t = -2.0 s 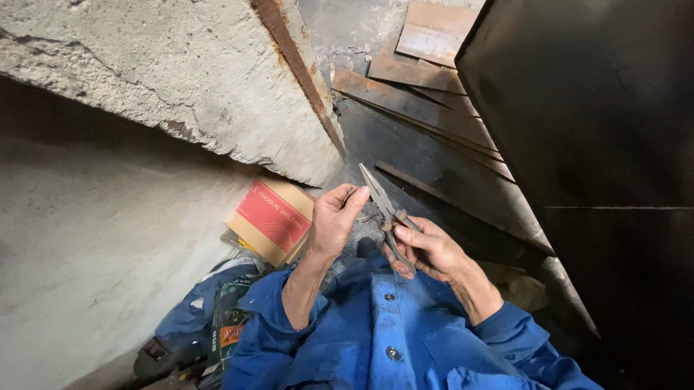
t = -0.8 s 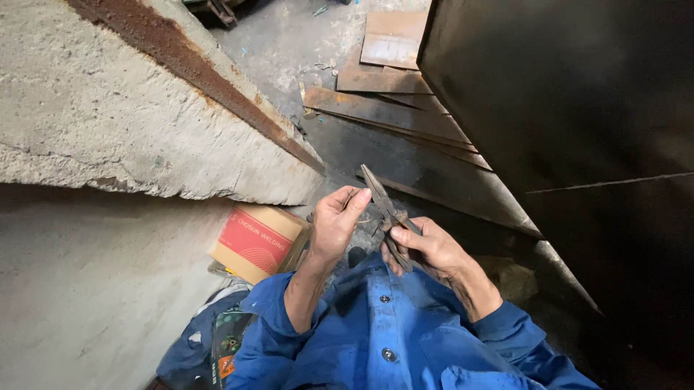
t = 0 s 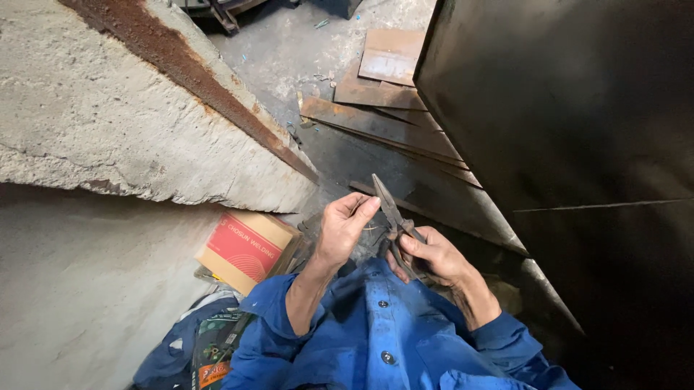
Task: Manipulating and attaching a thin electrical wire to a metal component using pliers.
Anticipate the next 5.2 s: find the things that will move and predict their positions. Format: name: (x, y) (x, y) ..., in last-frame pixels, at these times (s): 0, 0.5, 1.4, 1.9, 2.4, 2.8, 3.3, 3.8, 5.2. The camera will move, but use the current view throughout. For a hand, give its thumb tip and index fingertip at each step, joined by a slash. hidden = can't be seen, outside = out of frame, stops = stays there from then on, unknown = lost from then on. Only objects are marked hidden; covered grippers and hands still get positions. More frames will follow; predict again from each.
large dark-handled long-nose pliers: (394, 218) (402, 218) (412, 211) (372, 225) (336, 243) (340, 231) (355, 223) (365, 206) outside
thin copper wire: (371, 227) (377, 227) (388, 227) (349, 241) hidden hidden hidden hidden outside
left hand: (375, 203)/(381, 206) (383, 204)/(387, 207) (395, 201)/(403, 197) (353, 217)/(360, 212) (292, 222)/(298, 213) (246, 221)/(256, 221) outside (17, 308)/(29, 308) outside
right hand: (404, 238)/(405, 261) (409, 239)/(396, 247) (422, 229)/(409, 243) (377, 255)/(370, 257) (335, 268)/(338, 249) (345, 264)/(348, 241) (359, 244)/(359, 234) (369, 228)/(374, 226) outside

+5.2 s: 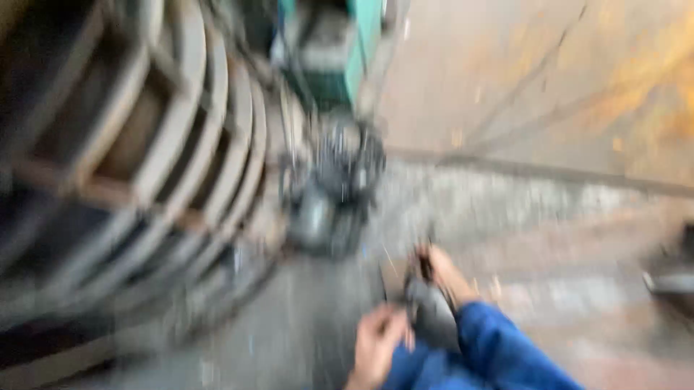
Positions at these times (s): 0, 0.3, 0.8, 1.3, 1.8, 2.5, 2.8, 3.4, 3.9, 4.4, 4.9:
large dark-handled long-nose pliers: (427, 258) (469, 176) (550, 54) outside outside outside outside outside outside outside outside
thin copper wire: (390, 260) (432, 180) (516, 15) outside outside outside outside outside outside outside outside
left hand: (398, 311)/(400, 323) (390, 134)/(401, 146) outside outside outside outside outside outside outside outside outside
right hand: (418, 248)/(413, 252) (461, 176)/(459, 178) (540, 54)/(534, 57) outside outside outside outside outside outside outside outside

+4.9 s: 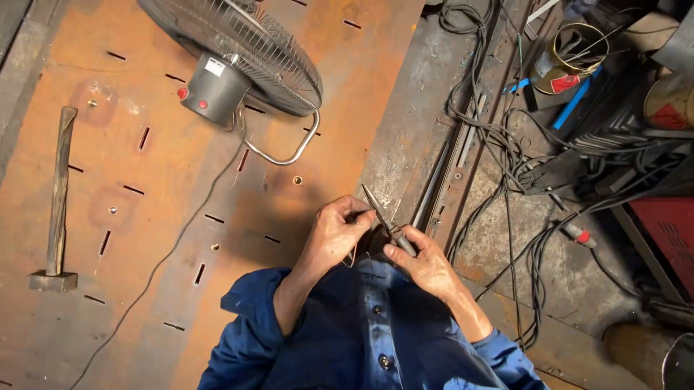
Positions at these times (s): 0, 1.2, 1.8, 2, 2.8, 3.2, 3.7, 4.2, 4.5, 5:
large dark-handled long-nose pliers: (388, 224) outside outside outside outside outside outside outside stops
thin copper wire: (354, 253) outside outside outside outside outside outside outside outside outside
left hand: (371, 212)/(370, 212) outside outside outside (404, 21)/(396, 40) outside outside outside outside outside
right hand: (386, 247)/(390, 245) (464, 13)/(456, 29) outside outside outside outside outside outside outside outside

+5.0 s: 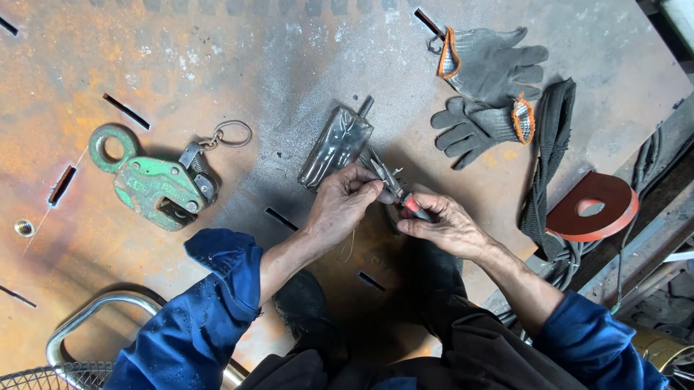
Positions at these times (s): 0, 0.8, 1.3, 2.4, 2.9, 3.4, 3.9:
small red-and-black pliers: (396, 190) (400, 198) (402, 196) (397, 196) (398, 204) (399, 229) (489, 275)
thin copper wire: (351, 238) (363, 245) (372, 201) (370, 205) (340, 222) (307, 240) (271, 259)
left hand: (377, 184)/(381, 185) (383, 195)/(386, 197) (387, 194)/(388, 195) (382, 195)/(383, 196) (385, 204)/(383, 205) (401, 237)/(395, 235) (275, 245)/(277, 271)
right hand: (400, 228)/(393, 212) (390, 218)/(392, 213) (392, 216)/(397, 215) (391, 206)/(399, 205) (392, 216)/(406, 222) (396, 239)/(405, 241) (463, 297)/(468, 302)

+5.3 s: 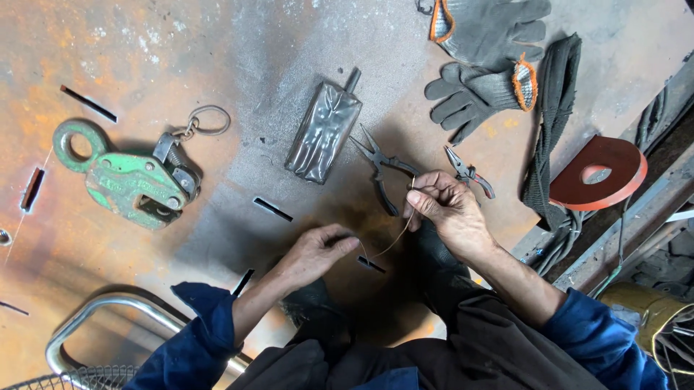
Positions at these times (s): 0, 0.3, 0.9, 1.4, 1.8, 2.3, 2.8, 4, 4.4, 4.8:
thin copper wire: (399, 235) (373, 232) (376, 228) (379, 207) (357, 207) (356, 206) (356, 203) (351, 210) stops
dark wrapped metal block with a pin: (323, 131) (323, 131) (323, 131) (318, 130) (335, 150) (337, 152) (344, 156) stops
left hand: (354, 241)/(355, 240) (365, 244)/(364, 229) (316, 195)/(295, 180) (300, 155)/(316, 149) (299, 171)/(334, 173) (306, 177)/(340, 173) (314, 177)/(345, 179) (333, 217)/(332, 203) (335, 216)/(334, 207) (336, 215)/(335, 210)
right hand: (414, 195)/(408, 189) (383, 235)/(385, 235) (384, 235)/(384, 234) (388, 221)/(385, 210) (369, 215)/(369, 207) (365, 216)/(367, 211) (361, 208)/(364, 207) (354, 212)/(363, 206) stops

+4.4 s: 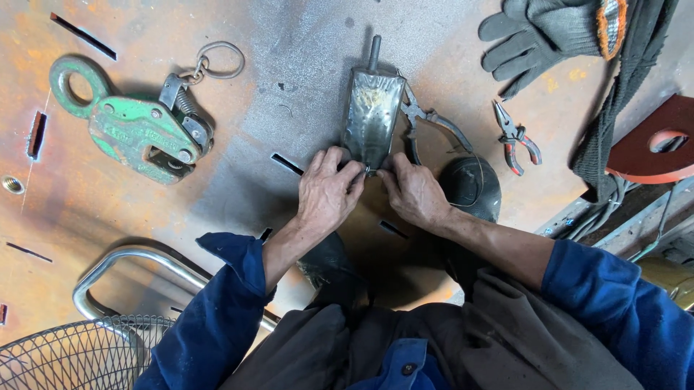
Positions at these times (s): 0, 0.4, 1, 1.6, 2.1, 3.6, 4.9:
thin copper wire: (374, 171) (376, 172) (378, 171) (377, 175) (377, 178) (376, 170) (393, 179)
left hand: (361, 180)/(360, 170) (362, 179)/(361, 173) (362, 176)/(365, 164) (363, 175)/(366, 163) (364, 172)/(362, 164) (364, 172)/(370, 164) (344, 185)/(345, 178)
right hand: (381, 175)/(393, 169) (382, 175)/(395, 170) (384, 176)/(390, 171) (379, 183)/(389, 176) (383, 186)/(396, 175) (377, 180)/(388, 173) (437, 166)/(440, 161)

